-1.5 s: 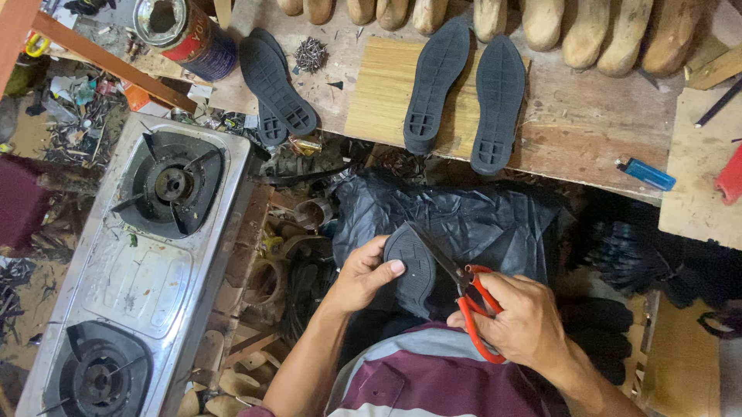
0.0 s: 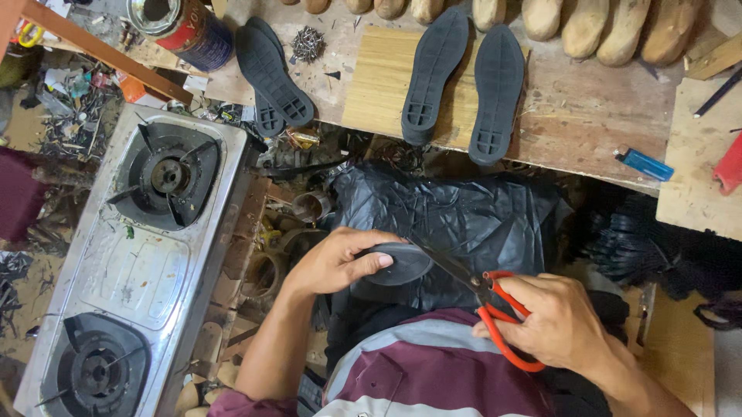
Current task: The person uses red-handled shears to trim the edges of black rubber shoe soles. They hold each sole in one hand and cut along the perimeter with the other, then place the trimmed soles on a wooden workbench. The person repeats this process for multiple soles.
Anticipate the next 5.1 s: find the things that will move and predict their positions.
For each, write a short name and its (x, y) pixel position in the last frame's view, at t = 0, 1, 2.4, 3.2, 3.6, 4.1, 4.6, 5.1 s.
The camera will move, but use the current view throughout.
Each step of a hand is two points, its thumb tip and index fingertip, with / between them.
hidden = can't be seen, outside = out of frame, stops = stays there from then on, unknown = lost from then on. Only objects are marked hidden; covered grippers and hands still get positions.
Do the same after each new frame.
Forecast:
red-handled shears: (481, 290) (473, 250) (450, 281) (448, 281) (450, 283) (449, 282) (450, 284) (456, 294)
black rubber shoe sole: (394, 266) (428, 279) (343, 219) (356, 226) (360, 227) (363, 229) (366, 233) (373, 239)
left hand: (389, 260)/(403, 248) (417, 275)/(420, 244) (354, 236)/(344, 210) (367, 247)/(361, 221) (370, 248)/(366, 223) (374, 250)/(369, 223) (368, 239)/(362, 212) (367, 254)/(367, 224)
right hand: (475, 335)/(494, 292) (454, 280)/(458, 268) (441, 321)/(464, 296) (438, 321)/(458, 289) (440, 322)/(461, 290) (441, 319)/(465, 296) (441, 321)/(462, 289) (451, 329)/(469, 306)

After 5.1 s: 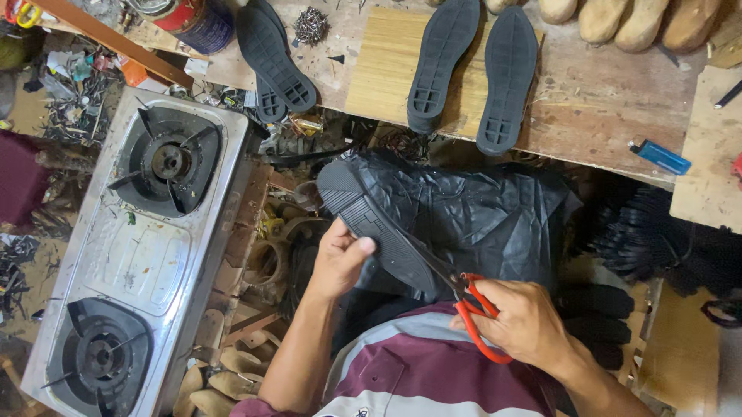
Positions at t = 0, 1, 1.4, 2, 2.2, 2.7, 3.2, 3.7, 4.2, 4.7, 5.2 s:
red-handled shears: (459, 286) (452, 297) (452, 290) (462, 290) (461, 276) (449, 259) (463, 281) (454, 274) (467, 253) (477, 264) (483, 272)
black rubber shoe sole: (376, 229) (381, 249) (412, 272) (414, 248) (396, 232) (419, 250) (393, 252) (376, 253) (395, 268) (378, 285) (376, 294)
left hand: (369, 245)/(370, 214) (376, 237)/(374, 213) (410, 260)/(411, 236) (403, 245)/(404, 215) (372, 211)/(381, 197) (398, 241)/(411, 225) (377, 248)/(391, 234) (351, 228)/(380, 189) (394, 229)/(416, 226) (396, 250)/(416, 247) (401, 265)/(417, 269)
right hand: (453, 322)/(472, 299) (443, 331)/(459, 306) (439, 316)/(458, 291) (446, 316)/(459, 309) (444, 307)/(459, 285) (426, 293)/(457, 260) (454, 321)/(488, 295) (447, 308)/(465, 283) (459, 286)/(488, 254) (482, 299)/(501, 260) (492, 305)/(505, 262)

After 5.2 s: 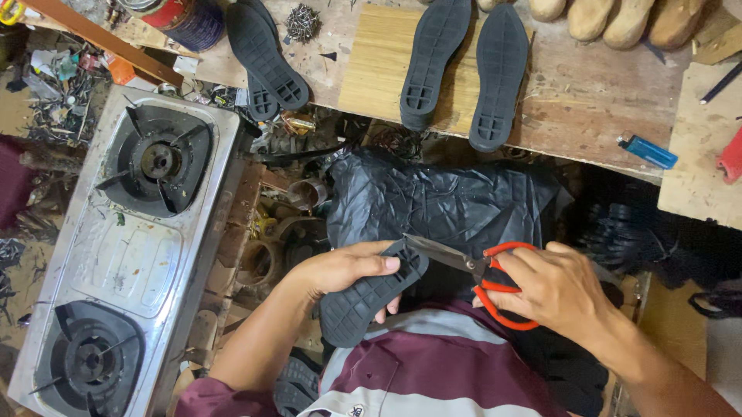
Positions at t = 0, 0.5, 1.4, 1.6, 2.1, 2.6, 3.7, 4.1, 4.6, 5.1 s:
red-handled shears: (477, 268) (480, 246) (475, 228) (491, 212) (467, 258) (460, 273) (443, 276) (444, 274) (447, 272) (453, 272)
black rubber shoe sole: (371, 292) (387, 284) (433, 244) (442, 238) (361, 204) (376, 212) (392, 239) (399, 246) (394, 249) (390, 234)
left hand: (396, 262)/(412, 266) (406, 252)/(421, 256) (411, 293)/(427, 274) (412, 272)/(405, 219) (375, 232)/(373, 207) (394, 238)/(394, 214) (400, 247)/(397, 220) (404, 254)/(404, 227) (398, 258)/(400, 228) (383, 233)/(389, 217)
right hand: (486, 300)/(499, 258) (465, 298)/(469, 256) (472, 264)/(458, 246) (460, 259)/(468, 235) (457, 286)/(462, 265) (446, 305)/(453, 287) (434, 298)/(448, 283) (433, 295)/(451, 281) (428, 306)/(455, 284) (440, 301)/(459, 284)

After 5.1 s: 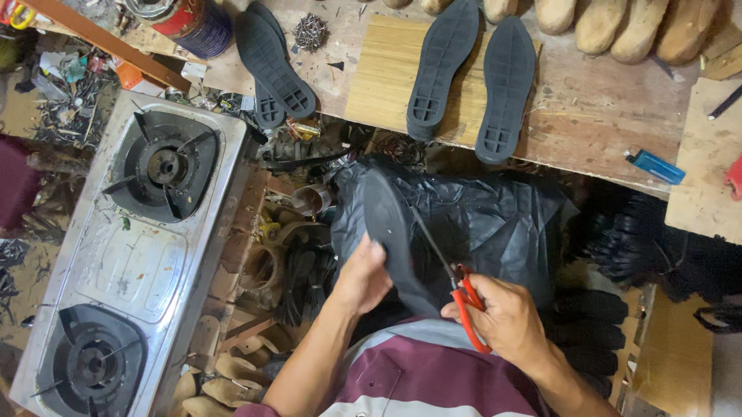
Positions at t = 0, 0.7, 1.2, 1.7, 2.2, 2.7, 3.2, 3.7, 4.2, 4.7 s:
red-handled shears: (457, 281) (463, 268) (464, 270) (463, 273) (455, 269) (457, 270) (455, 266) (461, 266) (462, 280) (460, 288)
black rubber shoe sole: (394, 242) (377, 251) (416, 220) (511, 76) (501, 79) (506, 89) stops
black rubber shoe sole: (272, 66) (272, 66) (272, 66) (272, 66) (272, 66) (272, 66) (265, 52) (338, 153) (353, 191) (379, 207)
left hand: (387, 242)/(393, 225) (388, 222)/(415, 216) (429, 222)/(441, 225) (538, 97)/(500, 42) (521, 140)/(516, 98) (441, 76)/(420, 40) (317, 78)/(274, 62) (359, 181)/(356, 167) (378, 219)/(371, 198) (393, 243)/(391, 210)
right hand: (444, 312)/(462, 294) (452, 296)/(463, 282) (452, 285)/(467, 289) (445, 284)/(466, 285) (445, 285)/(467, 286) (453, 283)/(463, 283) (448, 282)/(465, 283) (452, 287)/(465, 286) (452, 311)/(466, 284) (450, 315)/(470, 300)

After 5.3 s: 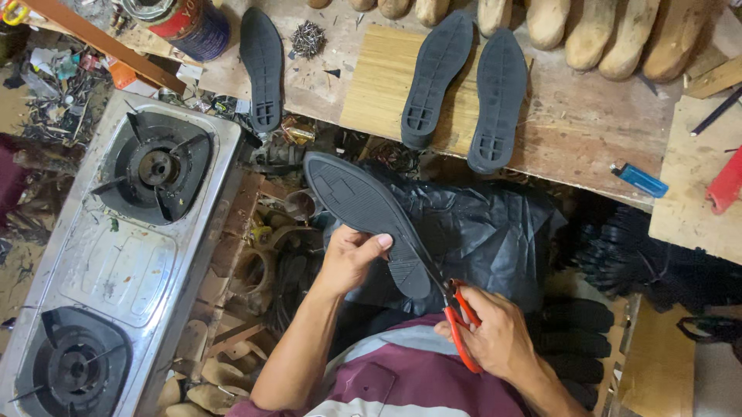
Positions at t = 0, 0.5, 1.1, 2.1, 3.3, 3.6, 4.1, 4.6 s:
red-handled shears: (448, 295) (446, 298) (449, 295) (446, 285) (448, 289) (449, 280) (452, 283) (459, 286)
black rubber shoe sole: (372, 221) (375, 224) (395, 240) (403, 252) (399, 253) (409, 260) (406, 262) (401, 269)
left hand: (387, 238)/(389, 225) (389, 239)/(389, 219) (405, 257)/(407, 239) (409, 274)/(413, 258) (386, 249)/(388, 229) (396, 262)/(401, 238) (391, 255)/(400, 238) (391, 264)/(402, 248)
right hand: (435, 329)/(456, 299) (436, 325)/(456, 314) (437, 319)/(453, 301) (429, 313)/(447, 291) (432, 317)/(451, 288) (428, 313)/(456, 279) (433, 319)/(460, 287) (440, 325)/(468, 289)

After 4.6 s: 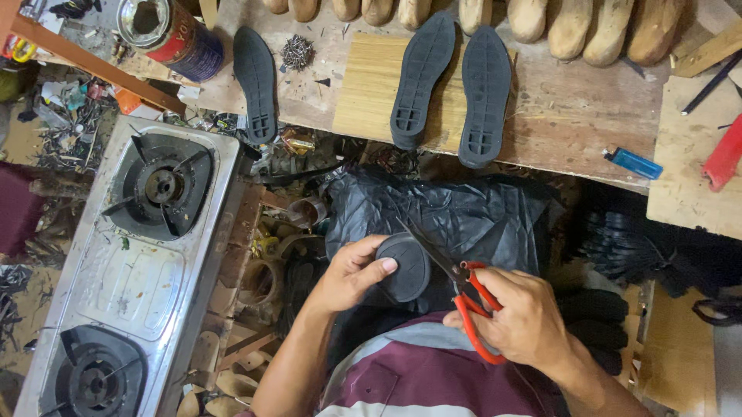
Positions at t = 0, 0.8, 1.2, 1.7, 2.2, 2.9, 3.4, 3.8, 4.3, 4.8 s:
red-handled shears: (460, 281) (486, 303) (485, 296) (463, 278) (469, 298) (471, 302) (464, 301) (459, 303) stops
black rubber shoe sole: (402, 269) (379, 253) (378, 242) (373, 219) (365, 223) (372, 228) (385, 243) (391, 244) (395, 258) (404, 262)
left hand: (393, 264)/(403, 248) (380, 253)/(382, 230) (384, 257)/(389, 246) (379, 243)/(370, 217) (375, 249)/(368, 222) (367, 243)/(373, 220) (388, 256)/(385, 222) (380, 246)/(386, 223) (391, 250)/(392, 225) (400, 254)/(401, 228)
right hand: (444, 321)/(470, 284) (480, 337)/(507, 317) (477, 324)/(503, 320) (452, 316)/(473, 277) (462, 327)/(474, 307) (466, 325)/(474, 314) (463, 322)/(476, 317) (457, 331)/(471, 316) (453, 330)/(456, 321) (449, 332)/(448, 312)

